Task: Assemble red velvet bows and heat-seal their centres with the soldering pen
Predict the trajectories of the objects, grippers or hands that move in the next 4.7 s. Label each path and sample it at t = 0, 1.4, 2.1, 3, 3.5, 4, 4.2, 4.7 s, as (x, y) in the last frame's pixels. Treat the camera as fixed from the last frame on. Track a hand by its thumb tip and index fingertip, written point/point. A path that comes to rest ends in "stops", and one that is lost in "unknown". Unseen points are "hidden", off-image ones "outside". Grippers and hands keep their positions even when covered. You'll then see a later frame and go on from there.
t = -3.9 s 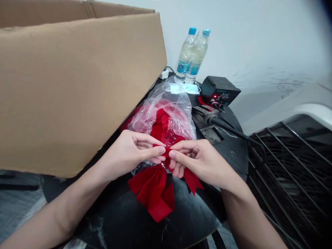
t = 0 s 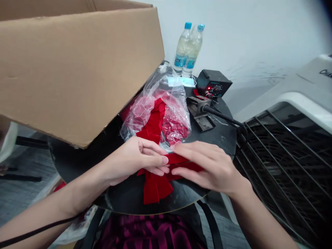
red velvet bow: (163, 168) (150, 157) (159, 149) (160, 144) (162, 145) (164, 151) (166, 148) (165, 146)
left hand: (174, 162)/(171, 159) (151, 168)/(154, 155) (159, 155)/(155, 147) (158, 143)/(154, 138) (162, 143)/(157, 137) (164, 152)/(151, 144) (164, 151)/(159, 146) (164, 157)/(162, 144)
right hand: (178, 168)/(170, 152) (155, 157)/(154, 160) (161, 149)/(160, 153) (165, 146)/(170, 154) (168, 148)/(174, 156) (168, 152)/(179, 161) (169, 149)/(179, 159) (168, 148)/(174, 157)

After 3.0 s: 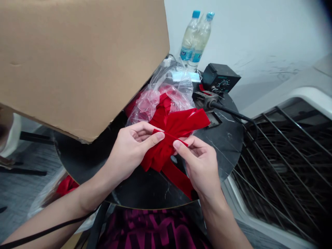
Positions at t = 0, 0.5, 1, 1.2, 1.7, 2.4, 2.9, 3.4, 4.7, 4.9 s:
red velvet bow: (168, 140) (171, 140) (173, 146) (174, 144) (173, 142) (175, 141) (163, 167) (161, 152) (158, 135) (160, 139)
left hand: (167, 139)/(162, 133) (171, 139)/(166, 132) (174, 148)/(159, 140) (173, 147)/(167, 142) (173, 153)/(170, 139) (169, 147)/(162, 142) (164, 167)/(160, 170) (163, 158)/(150, 152) (156, 134)/(146, 139) (160, 137)/(150, 142)
right hand: (174, 142)/(178, 150) (177, 144)/(183, 152) (178, 148)/(189, 157) (179, 145)/(188, 155) (177, 143)/(184, 153) (178, 147)/(184, 155) unknown

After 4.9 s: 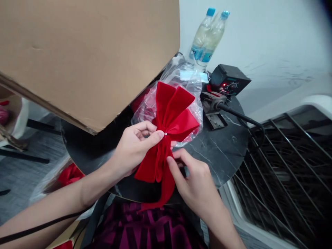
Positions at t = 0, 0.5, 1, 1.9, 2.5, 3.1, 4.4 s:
red velvet bow: (166, 135) (168, 143) (161, 136) (168, 143) (164, 145) (165, 147) (169, 146)
left hand: (167, 133)/(157, 137) (174, 146)/(158, 144) (162, 133)/(157, 140) (170, 142)/(159, 129) (170, 148)/(161, 131) (168, 152)/(168, 132) (171, 152)/(168, 151)
right hand: (169, 159)/(168, 165) (184, 127)/(183, 129) (217, 167)/(221, 156) (181, 151)/(171, 147) (171, 146)/(166, 147) (167, 149)/(163, 152) (179, 149)/(176, 149)

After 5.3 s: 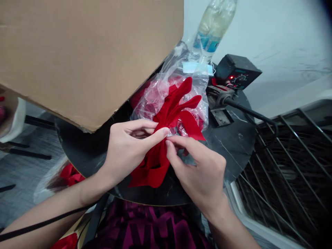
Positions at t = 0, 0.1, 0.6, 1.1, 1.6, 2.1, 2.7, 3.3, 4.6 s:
red velvet bow: (165, 135) (165, 135) (165, 128) (162, 122) (164, 169) (187, 195) (193, 163) (185, 146) (188, 135)
left hand: (168, 131)/(164, 130) (168, 131)/(163, 130) (170, 127)/(164, 128) (166, 117)/(160, 119) (174, 178)/(166, 168) (188, 204)/(192, 188) (191, 175)/(203, 160) (188, 153)/(191, 155) (185, 134)/(189, 132)
right hand: (170, 143)/(167, 141) (172, 142)/(167, 143) (160, 156)/(162, 152) (179, 176)/(174, 163) (188, 216)/(189, 222) (195, 209)/(192, 202) (206, 168)/(196, 162) (191, 144)/(186, 145) (190, 131)/(184, 140)

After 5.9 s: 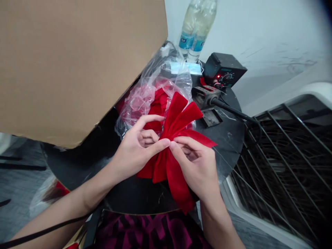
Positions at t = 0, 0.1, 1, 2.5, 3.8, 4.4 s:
red velvet bow: (170, 143) (169, 142) (163, 140) (158, 140) (166, 144) (171, 147)
left hand: (172, 144)/(163, 123) (173, 145)/(167, 135) (164, 142)/(156, 141) (163, 144)/(154, 144) (166, 154)/(160, 145) (170, 149)/(170, 144)
right hand: (170, 144)/(169, 143) (169, 148)/(169, 144) (177, 140)/(172, 142) (198, 129)/(200, 129) (200, 151)/(188, 159) (172, 147)/(171, 149)

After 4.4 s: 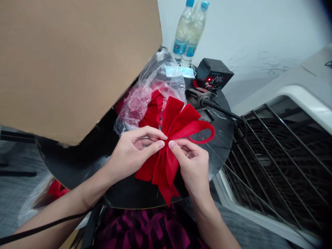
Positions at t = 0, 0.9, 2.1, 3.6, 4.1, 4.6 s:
red velvet bow: (168, 142) (167, 140) (166, 138) (159, 134) (160, 135) (159, 137)
black soldering pen: (216, 107) (216, 107) (216, 107) (218, 108) (247, 114) (232, 134)
left hand: (167, 143)/(167, 139) (167, 143)/(166, 138) (166, 141)/(166, 138) (158, 136)/(158, 128) (159, 137)/(159, 131) (159, 139)/(160, 134)
right hand: (169, 142)/(168, 144) (169, 149)/(170, 153) (169, 141)/(169, 140) (207, 105)/(214, 101) (246, 111)/(251, 111) (232, 130)/(231, 125)

